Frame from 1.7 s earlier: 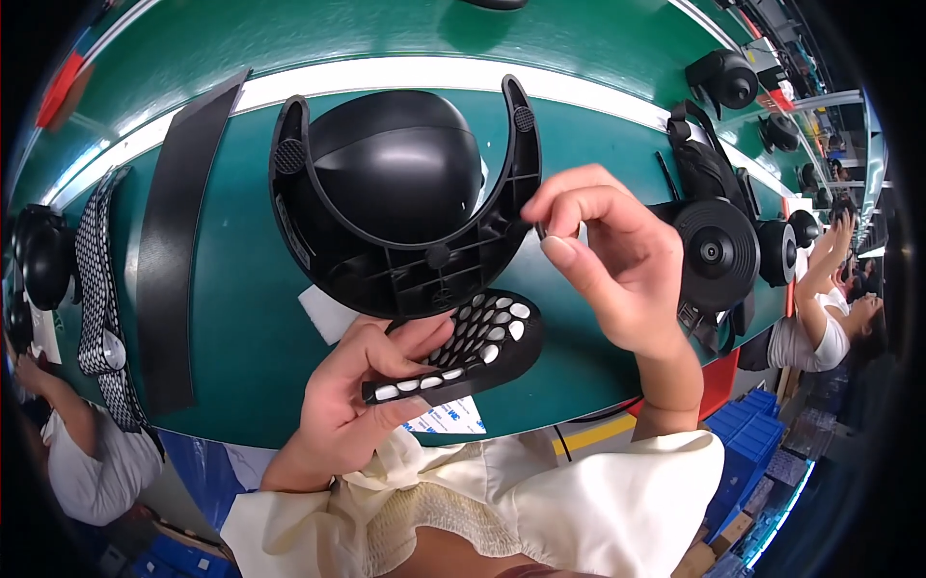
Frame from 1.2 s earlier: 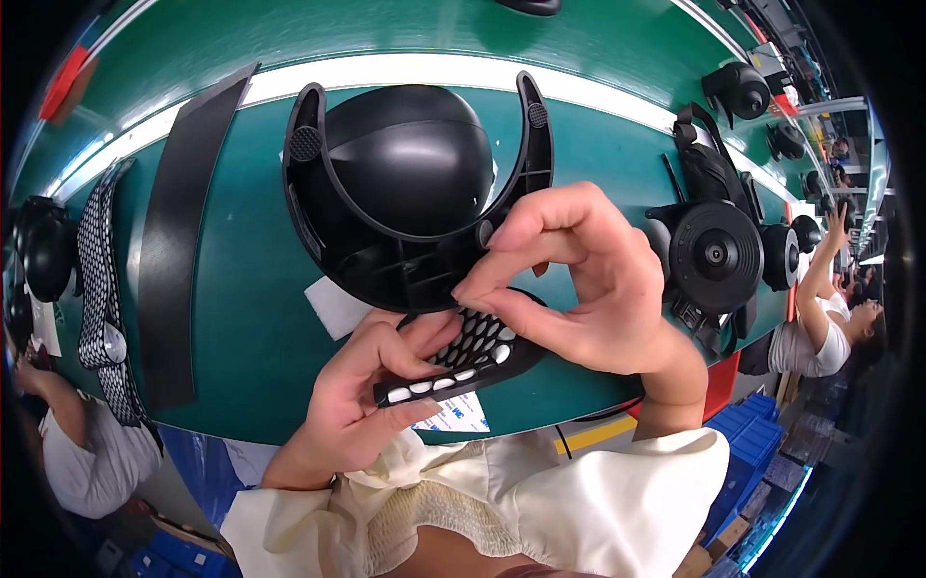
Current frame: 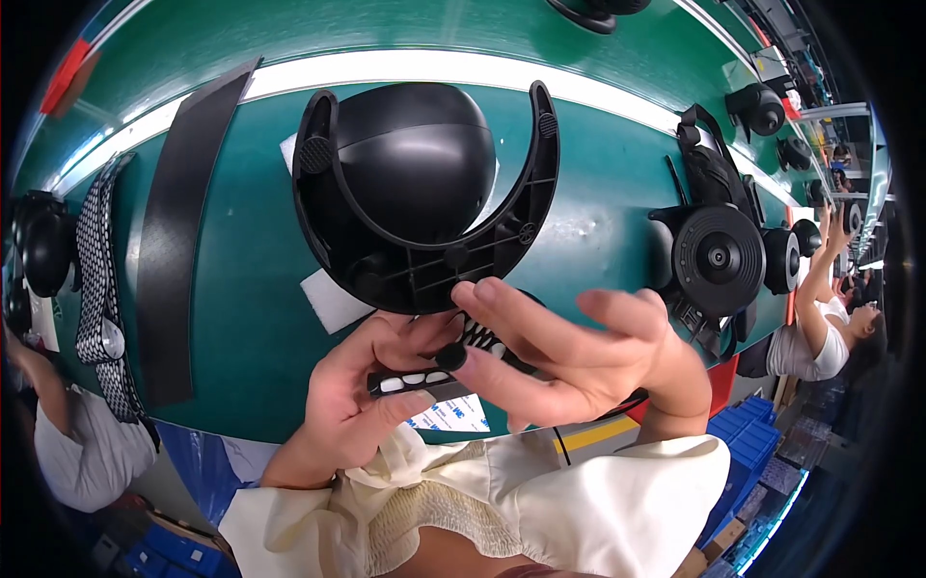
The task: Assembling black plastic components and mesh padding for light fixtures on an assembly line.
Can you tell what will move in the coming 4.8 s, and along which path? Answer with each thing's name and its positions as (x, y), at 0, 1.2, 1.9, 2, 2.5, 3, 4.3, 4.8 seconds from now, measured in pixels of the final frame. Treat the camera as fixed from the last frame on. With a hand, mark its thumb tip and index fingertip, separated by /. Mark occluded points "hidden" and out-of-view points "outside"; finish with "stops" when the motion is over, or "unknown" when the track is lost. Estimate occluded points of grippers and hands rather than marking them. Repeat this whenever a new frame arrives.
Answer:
black adhesive pad sheet with 3M backing: (434, 379) (477, 354) (477, 351) (478, 351) (458, 345) (438, 425) (332, 340) (354, 385)
black round fixture with crescent base: (417, 188) (409, 186) (412, 180) (413, 181) (398, 171) (354, 204) outside outside
black round fixture with crescent base: hidden hidden hidden hidden hidden hidden (727, 74) outside
left hand: (429, 395)/(422, 375) (428, 396)/(415, 374) (431, 396)/(416, 377) (432, 398)/(418, 378) (428, 385)/(415, 361) (395, 418)/(379, 408) (206, 352)/(216, 332) (265, 344)/(277, 334)
right hand: (498, 379)/(473, 331) (523, 243)/(542, 234) (547, 223)/(552, 212) (545, 222)/(554, 213) (529, 213)/(523, 170) (517, 138)/(500, 123) (721, 54)/(753, 61) unknown

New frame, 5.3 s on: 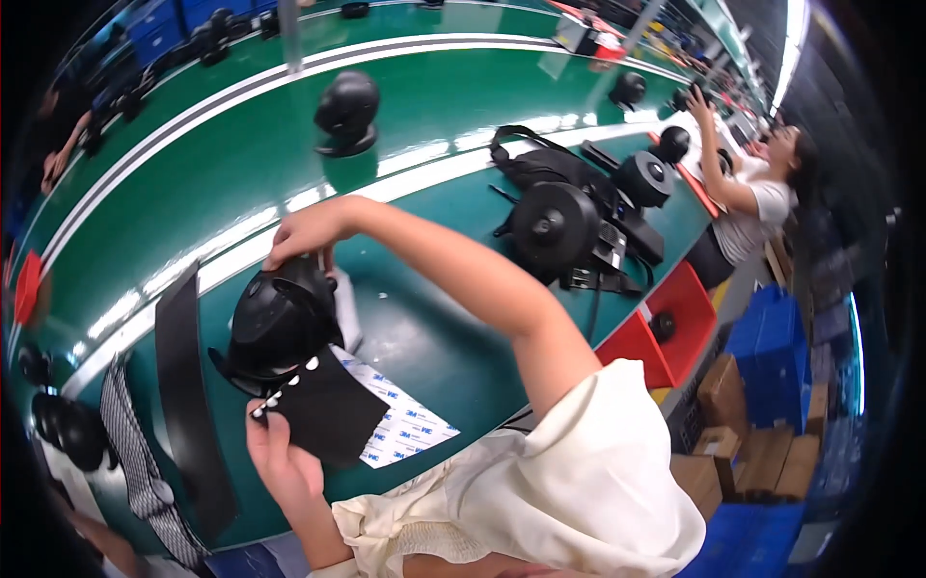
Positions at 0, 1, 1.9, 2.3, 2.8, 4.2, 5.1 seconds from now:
black adhesive pad sheet with 3M backing: (336, 409) (330, 418) (320, 416) (317, 413) (321, 405) (316, 410) (341, 419)
black round fixture with crescent base: (282, 321) (307, 313) (307, 313) (307, 313) (310, 313) (362, 112) (387, 106)
left hand: (280, 407)/(273, 394) (324, 425)/(302, 409) (323, 423)/(303, 405) (311, 406)/(300, 399) (322, 426)/(304, 421) (311, 407)/(299, 402) (288, 426)/(274, 429)
right hand: (272, 264)/(282, 270) (334, 407)/(329, 386) (371, 394)/(318, 370) (362, 380)/(329, 388) (306, 249)/(305, 169) (310, 162)/(292, 135) (553, 212)/(606, 158)

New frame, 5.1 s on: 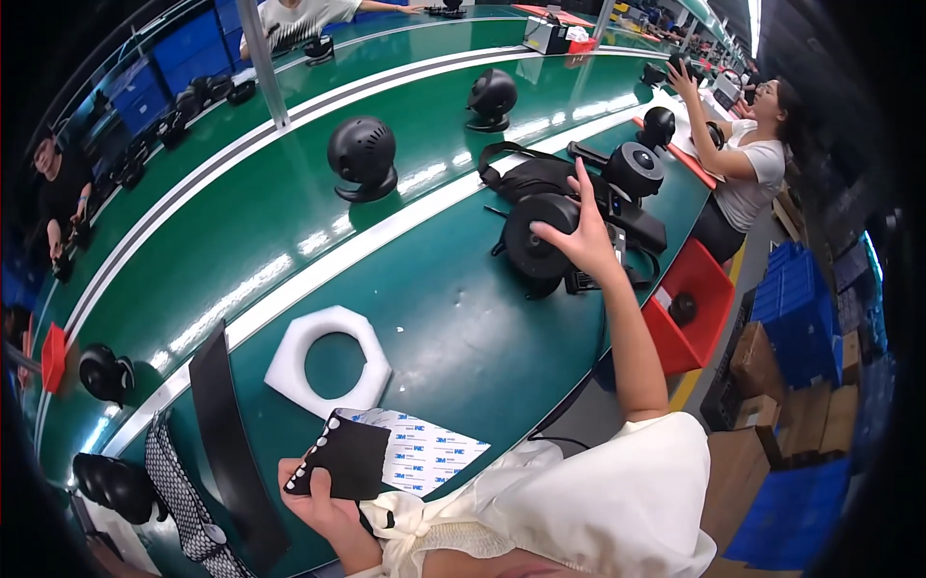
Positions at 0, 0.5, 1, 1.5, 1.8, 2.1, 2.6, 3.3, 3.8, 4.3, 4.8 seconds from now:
black adhesive pad sheet with 3M backing: (369, 455) (380, 452) (368, 436) (359, 430) (356, 426) (354, 425) (376, 435) (378, 428) (372, 433) (369, 427) (349, 438)
black round fixture with crescent base: (540, 238) (372, 311) (318, 370) (296, 377) (295, 380) (287, 385) (325, 378) (315, 376) (320, 384) (305, 397) (301, 375)
small round black rubber pad: hidden (317, 213) (247, 232) (215, 305) (217, 315) (216, 341) (332, 315) hidden hidden hidden hidden
left hand: (321, 468)/(310, 471) (361, 463)/(350, 448) (376, 450)/(354, 431) (373, 438)/(350, 413) (372, 434)/(333, 395) (365, 433)/(334, 401) (375, 447)/(357, 424) (368, 443)/(352, 422) (369, 442)/(352, 419) (372, 438)/(359, 416) (355, 458)/(323, 430)
right hand: (539, 227)/(581, 160) (357, 245)/(335, 214) (272, 275)/(260, 225) (250, 346)/(223, 304) (256, 354)/(221, 309) (284, 367)/(224, 345) (339, 310)/(328, 308) (367, 330)/(344, 312) (291, 345)/(264, 333) (270, 384)/(257, 381) (368, 445)/(331, 402)

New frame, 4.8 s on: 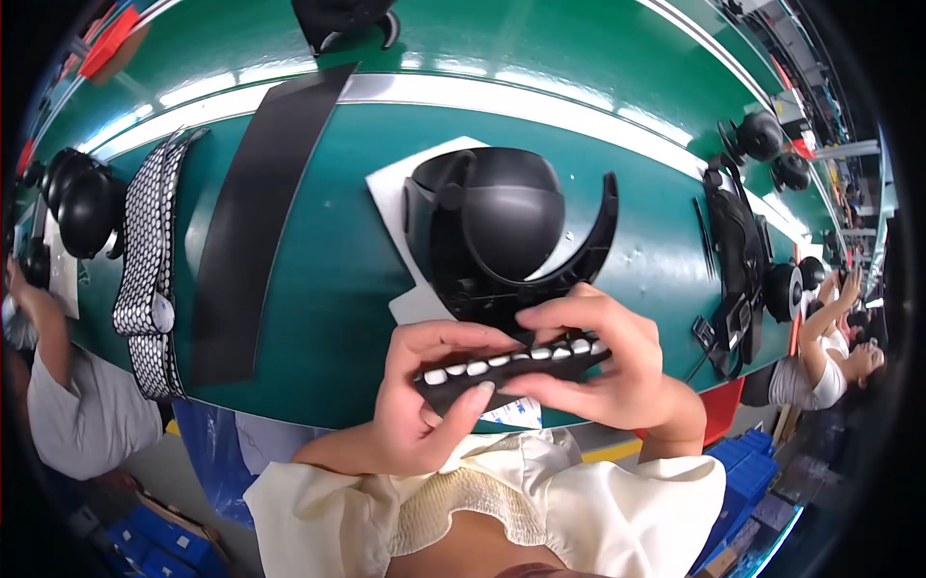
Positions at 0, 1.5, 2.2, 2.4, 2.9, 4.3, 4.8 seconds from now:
black adhesive pad sheet with 3M backing: (506, 370) (481, 364) (496, 368) (495, 367) (521, 370) (498, 386) (532, 395)
black round fixture with crescent base: (495, 231) (495, 231) (470, 221) (467, 221) (478, 224) stops
left hand: (483, 390)/(473, 331) (465, 356)/(462, 350) (476, 397)/(488, 385) (476, 393)/(485, 388) (484, 408)/(496, 392) (483, 421)/(496, 397) (486, 417)/(488, 399)
right hand: (519, 390)/(535, 315) (529, 373)/(540, 360) (495, 299)/(511, 240) (494, 302)/(514, 242) (558, 292)/(556, 279) (531, 369)/(552, 342) (525, 344)/(538, 327)

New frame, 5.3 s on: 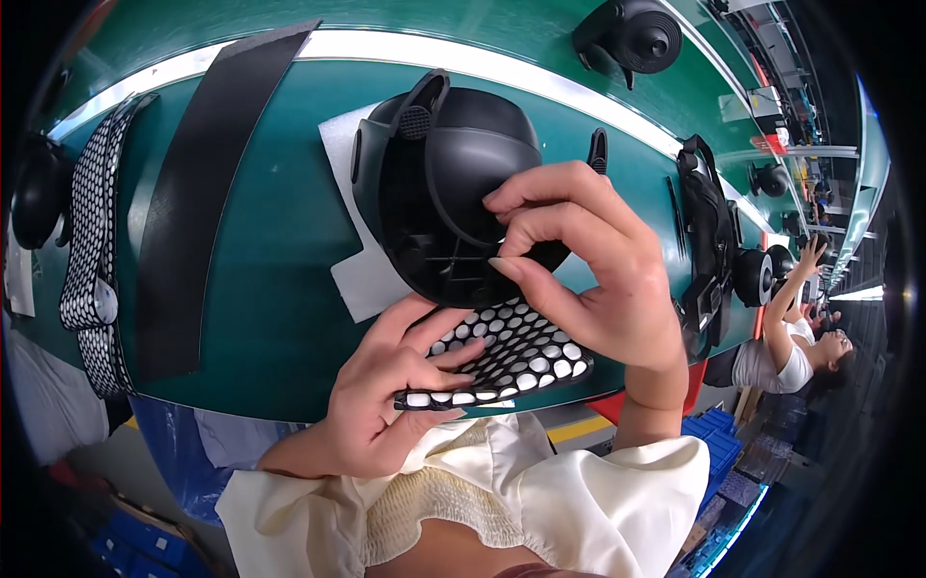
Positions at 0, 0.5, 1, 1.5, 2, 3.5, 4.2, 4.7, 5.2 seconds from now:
black adhesive pad sheet with 3M backing: (506, 361) (496, 352) (456, 348) (479, 344) (474, 347) (457, 344) (491, 354) (489, 360) (519, 333)
black round fixture with crescent base: (456, 188) (455, 183) (428, 197) (465, 194) (478, 197) (469, 195) (465, 195) (467, 196) (476, 191)
left hand: (457, 400)/(461, 384) (441, 389)/(440, 372) (391, 370)/(370, 347) (425, 362)/(420, 351) (422, 368)/(408, 354) (462, 378)/(459, 361) (464, 390)/(474, 368) (462, 404)/(470, 386) (475, 387)/(473, 370)
right hand: (522, 262)/(525, 251) (509, 249)/(530, 196) (477, 254)/(468, 238) (521, 243)/(506, 232) (564, 275)/(570, 216) (506, 415)/(481, 405) (508, 311)/(538, 263) (513, 295)/(548, 295) (578, 255)/(582, 241)

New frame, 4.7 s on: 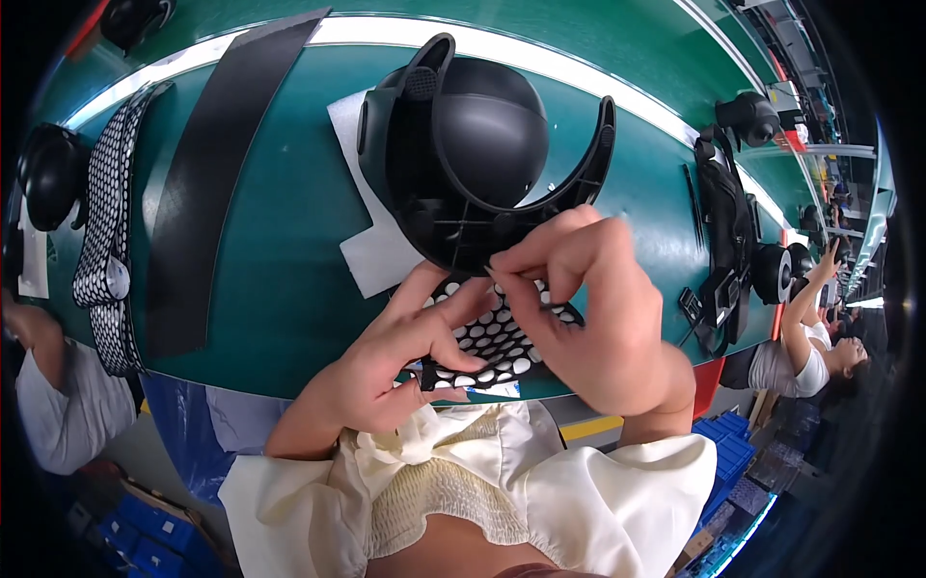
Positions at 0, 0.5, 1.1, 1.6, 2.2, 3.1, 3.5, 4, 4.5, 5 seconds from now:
black adhesive pad sheet with 3M backing: (495, 340) (528, 312) (519, 309) (483, 340) (475, 332) (458, 330) (430, 322) (428, 310) (422, 292) (432, 329)
black round fixture with crescent base: (466, 159) (486, 154) (517, 152) (464, 146) (450, 155) hidden outside (740, 29) stops
black round fixture with crescent base: (770, 273) (770, 273) (770, 273) (770, 273) (770, 273) (770, 273) (770, 273) (770, 273) (769, 267) (831, 240)
left hand: (466, 387)/(473, 365) (480, 369)/(477, 350) (455, 356)/(456, 341) (422, 372)/(431, 352) (395, 369)/(413, 348) (390, 341)/(394, 317) (342, 321)/(337, 290) (326, 309)/(323, 275) (324, 283)/(321, 262) (318, 329)/(307, 302)
right hand: (520, 270)/(555, 267) (590, 232)/(594, 217) (564, 226)/(587, 226) (531, 282)/(514, 245) (552, 235)/(553, 225) (519, 192)/(480, 202) (526, 18)/(526, 22) (549, 30)/(575, 42) (760, 253)/(793, 261) (841, 259)/(843, 232)

